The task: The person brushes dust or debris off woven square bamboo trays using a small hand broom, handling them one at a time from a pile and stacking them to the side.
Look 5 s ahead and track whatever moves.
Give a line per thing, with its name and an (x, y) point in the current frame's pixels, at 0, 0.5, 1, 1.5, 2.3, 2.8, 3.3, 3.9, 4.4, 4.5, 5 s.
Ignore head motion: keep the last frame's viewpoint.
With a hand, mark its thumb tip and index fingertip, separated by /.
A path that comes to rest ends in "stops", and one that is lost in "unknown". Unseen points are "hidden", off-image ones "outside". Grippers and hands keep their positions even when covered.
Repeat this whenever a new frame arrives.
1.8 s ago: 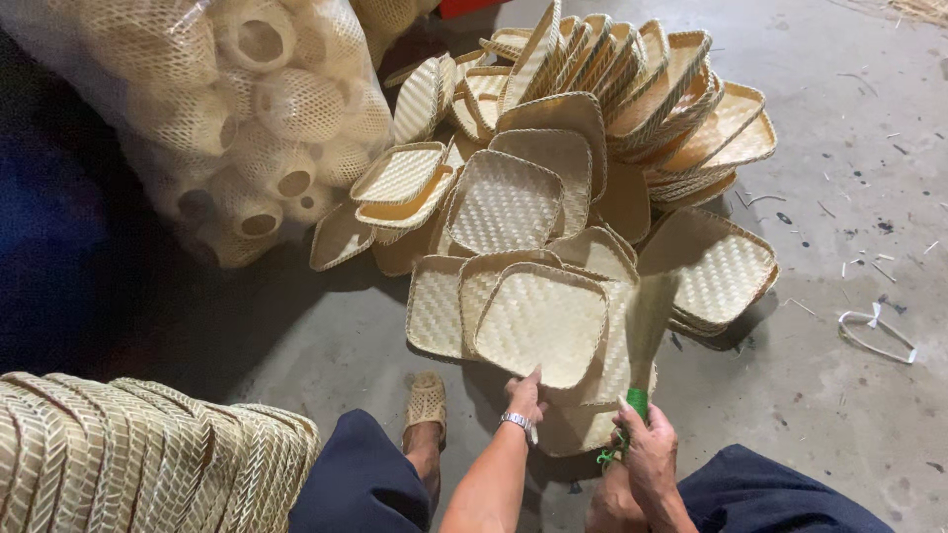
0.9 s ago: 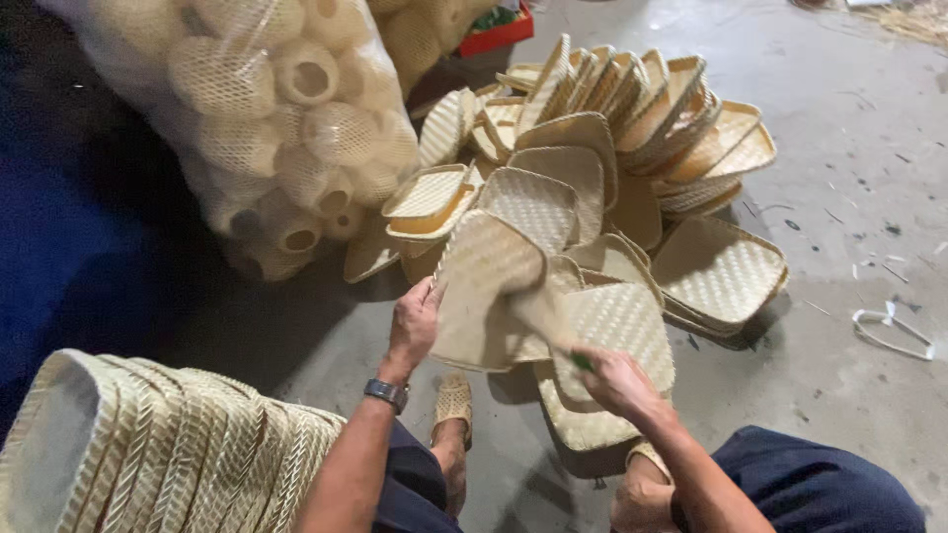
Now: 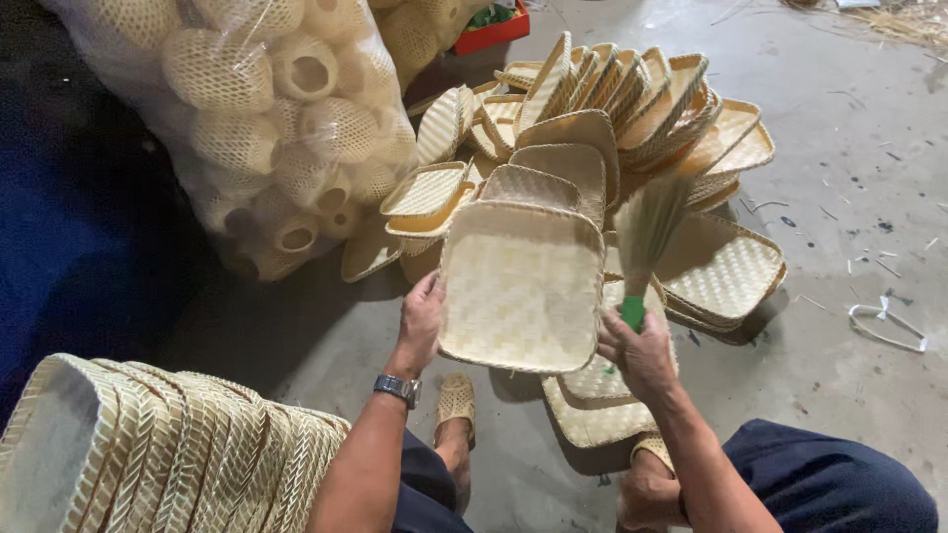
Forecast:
hand broom with green handle: (641, 259) (620, 248) (601, 295) (578, 279) (486, 300) (623, 382) (570, 406) (583, 418) (644, 332) (652, 341) (614, 360)
woven square bamboo tray: (521, 287) (511, 292) (491, 302) (441, 277) (448, 272) (368, 339) (378, 486) (392, 495) (386, 476) stops
left hand: (443, 272)/(454, 263) (534, 345)/(538, 334) (447, 284)/(462, 273) (381, 271)/(390, 263) (380, 270)/(387, 267) (389, 361)/(383, 355) (423, 458)/(418, 462) (439, 467)/(435, 468) (451, 386)/(447, 377) (469, 362)/(458, 350) (511, 316)/(488, 305)
right hand: (609, 317)/(618, 309) (593, 310)/(597, 304) (605, 341)/(601, 309) (596, 343)/(595, 311) (526, 347)/(530, 319) (621, 402)/(625, 380) (582, 431)/(586, 409) (592, 442)/(596, 409) (657, 387)/(658, 357) (664, 393)/(666, 365) (630, 410)/(635, 384)

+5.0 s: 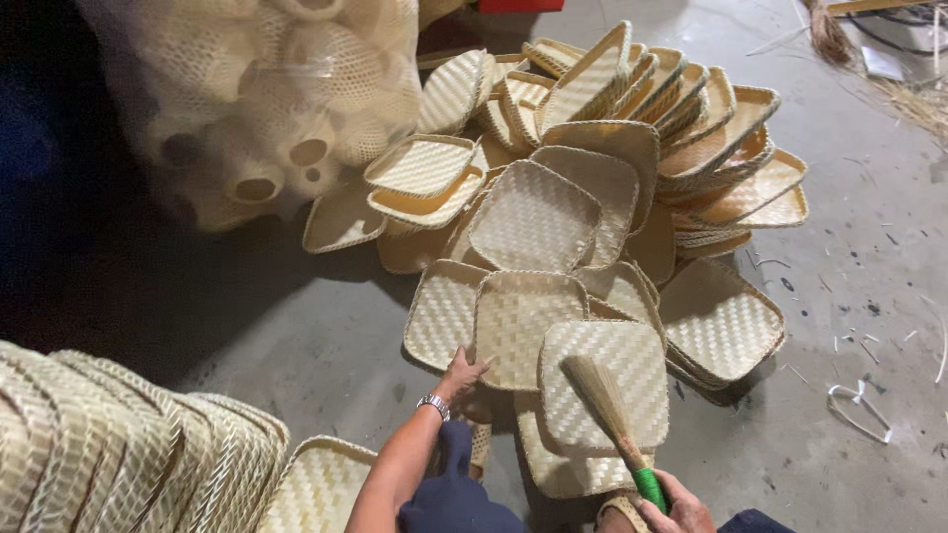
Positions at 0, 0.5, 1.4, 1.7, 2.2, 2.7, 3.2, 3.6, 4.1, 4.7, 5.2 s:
hand broom with green handle: (615, 422) (609, 405) (535, 354) (519, 334) (513, 343) (768, 336) (716, 309) (654, 335) (618, 345) (540, 383) (590, 431)
woven square bamboo tray: (529, 326) (493, 322) (523, 273) (561, 284) (555, 340) (564, 380) (557, 332) (540, 331) (519, 296) (466, 311) (301, 457)
left hand: (507, 347)/(480, 325) (454, 312)/(454, 298) (451, 279)/(452, 261) (489, 294)/(501, 273) (507, 311)/(508, 294) (500, 314)/(496, 299) (561, 383)/(567, 372) (509, 330)/(519, 310) (457, 294)/(467, 282) (444, 298)/(446, 295) (340, 499)/(333, 494)
right hand: (624, 488)/(632, 455) (611, 458)/(622, 417) (589, 400)/(571, 376) (566, 406)/(556, 370) (592, 419)/(579, 381) (687, 384)/(693, 388) (667, 389)/(660, 369) (642, 416)/(657, 377) (609, 417)/(614, 373) (547, 445)/(559, 393) (593, 473)/(598, 446)

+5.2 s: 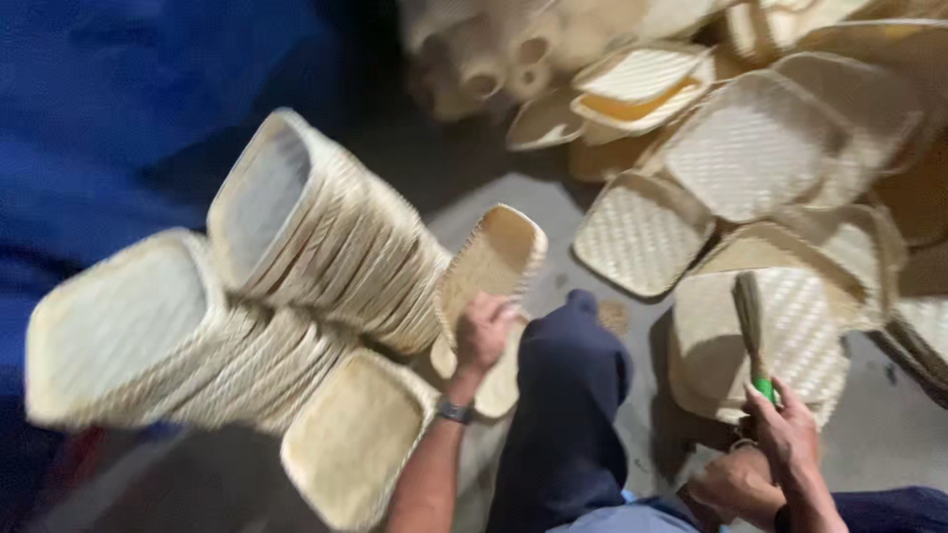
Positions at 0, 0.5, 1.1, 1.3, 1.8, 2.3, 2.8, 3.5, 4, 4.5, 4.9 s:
hand broom with green handle: (754, 341) (747, 356) (831, 312) (887, 293) (911, 279) (822, 279) (784, 319) outside outside (775, 244) (779, 226)
woven square bamboo tray: (489, 277) (487, 351) (490, 316) (490, 316) (490, 316) (490, 316) hidden hidden hidden hidden hidden
woven square bamboo tray: (755, 343) (755, 343) (755, 343) (755, 343) (756, 334) (798, 322) (751, 259) (760, 259) (814, 296) (764, 271) (735, 235)
left hand: (515, 305)/(510, 302) (535, 372)/(530, 375) (567, 273)/(556, 266) (642, 240)/(634, 208) (728, 324)/(693, 320) (742, 278)/(743, 280) (694, 244)/(697, 237) (760, 298)/(775, 291) (729, 277)/(695, 252) (685, 234)/(684, 226) (687, 217)/(678, 198)
right hand: (745, 374)/(757, 360) (741, 393)/(758, 377) (846, 380)/(866, 346) (909, 362)/(930, 334) (919, 351)/(947, 321) (872, 354)/(868, 319) (834, 374)/(820, 353) (928, 306)/(935, 319) (918, 337)/(942, 343) (824, 312)/(797, 282) (798, 307)/(773, 288)

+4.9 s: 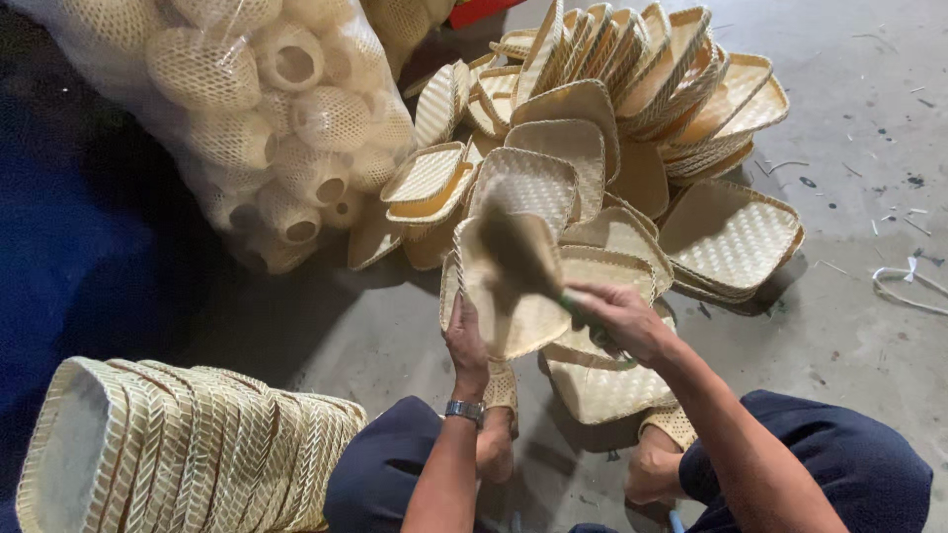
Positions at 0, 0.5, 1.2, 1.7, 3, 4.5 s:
hand broom with green handle: (533, 266) (561, 238) (648, 233) (771, 137) (585, 344) (641, 326)
woven square bamboo tray: (511, 286) (544, 305) (559, 311) (489, 287) (393, 485) (388, 424)
woven square bamboo tray: (450, 293) (450, 293) (450, 293) (450, 293) (450, 293) (475, 285)
left hand: (466, 292)/(461, 277) (475, 287)/(480, 281) (525, 334)/(493, 298) (437, 304)/(447, 293) (461, 476)/(452, 481) (450, 299)/(416, 294)
right hand: (574, 320)/(557, 311) (595, 279)/(591, 260) (622, 299)/(631, 299) (716, 257)/(713, 250) (603, 373)/(611, 386) (673, 363)/(680, 348)

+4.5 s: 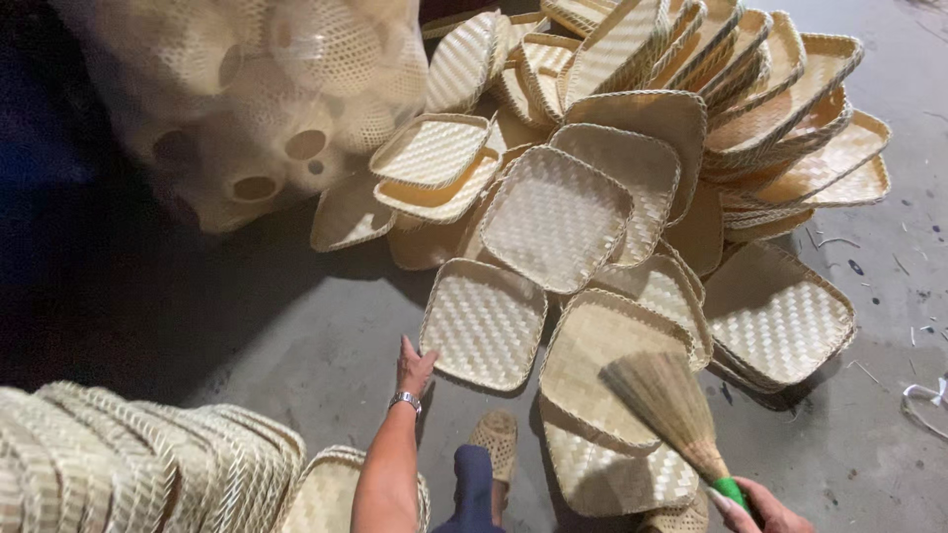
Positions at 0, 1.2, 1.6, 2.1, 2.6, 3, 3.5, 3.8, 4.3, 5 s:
hand broom with green handle: (678, 422) (544, 393) (521, 426) (495, 471) (495, 425) (706, 308) (718, 323) (683, 311) (574, 443) (579, 457)
woven square bamboo tray: (483, 324) (445, 327) (501, 341) (543, 370) (509, 352) (548, 460) (552, 441) (586, 457) (495, 392) (407, 368)
left hand: (447, 334)/(401, 315) (379, 322)/(378, 295) (402, 323)/(396, 291) (440, 343)/(439, 309) (421, 340)/(419, 305) (458, 365)/(472, 342) outside/(609, 478) (513, 414)/(524, 386) (396, 346)/(395, 312) (393, 367)/(389, 346)
right hand: (715, 486)/(722, 464) (565, 415)/(562, 398) (557, 466)/(550, 430) (571, 499)/(552, 458) (563, 480)/(543, 449) (674, 403)/(683, 392) (659, 411)/(663, 404) (678, 429)/(691, 371) (613, 501)/(600, 454) (617, 510)/(604, 475)

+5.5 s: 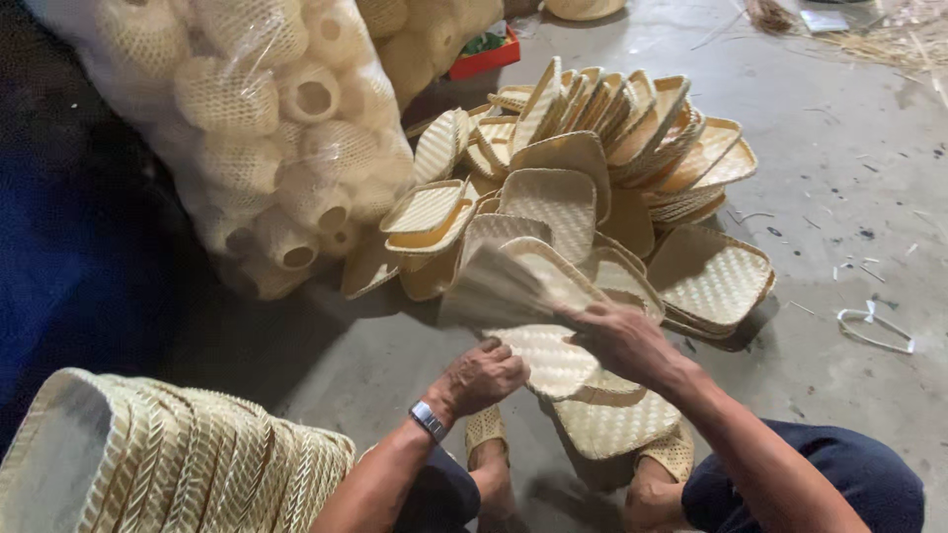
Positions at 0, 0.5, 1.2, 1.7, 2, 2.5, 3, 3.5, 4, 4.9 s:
hand broom with green handle: (511, 296) (651, 203) (598, 349) (586, 391) (589, 397) (601, 402) (671, 254) (706, 232) (683, 249) (592, 346)
woven square bamboo tray: (545, 318) (405, 304) (365, 339) (369, 507) (379, 519) (379, 515) (384, 474) (384, 474) hidden hidden
woven square bamboo tray: (604, 355) (604, 355) (604, 355) (604, 355) (604, 355) (604, 355) (604, 355) (604, 355) (601, 326) (527, 296)
left hand: (512, 376)/(519, 366) (384, 291)/(385, 287) (368, 340)/(367, 332) (435, 486)/(434, 485) (450, 494)/(446, 490) (444, 492)/(441, 491) (425, 378)/(415, 364) (540, 311)/(512, 300) (562, 328)/(558, 340) (475, 266)/(476, 268)
right hand: (580, 329)/(562, 305) (683, 274)/(693, 239) (622, 386)/(619, 368) (612, 420)/(617, 403) (614, 426)/(619, 406) (626, 431)/(632, 408) (712, 318)/(710, 302) (722, 296)/(725, 295) (710, 301)/(718, 286) (632, 357)/(620, 345)

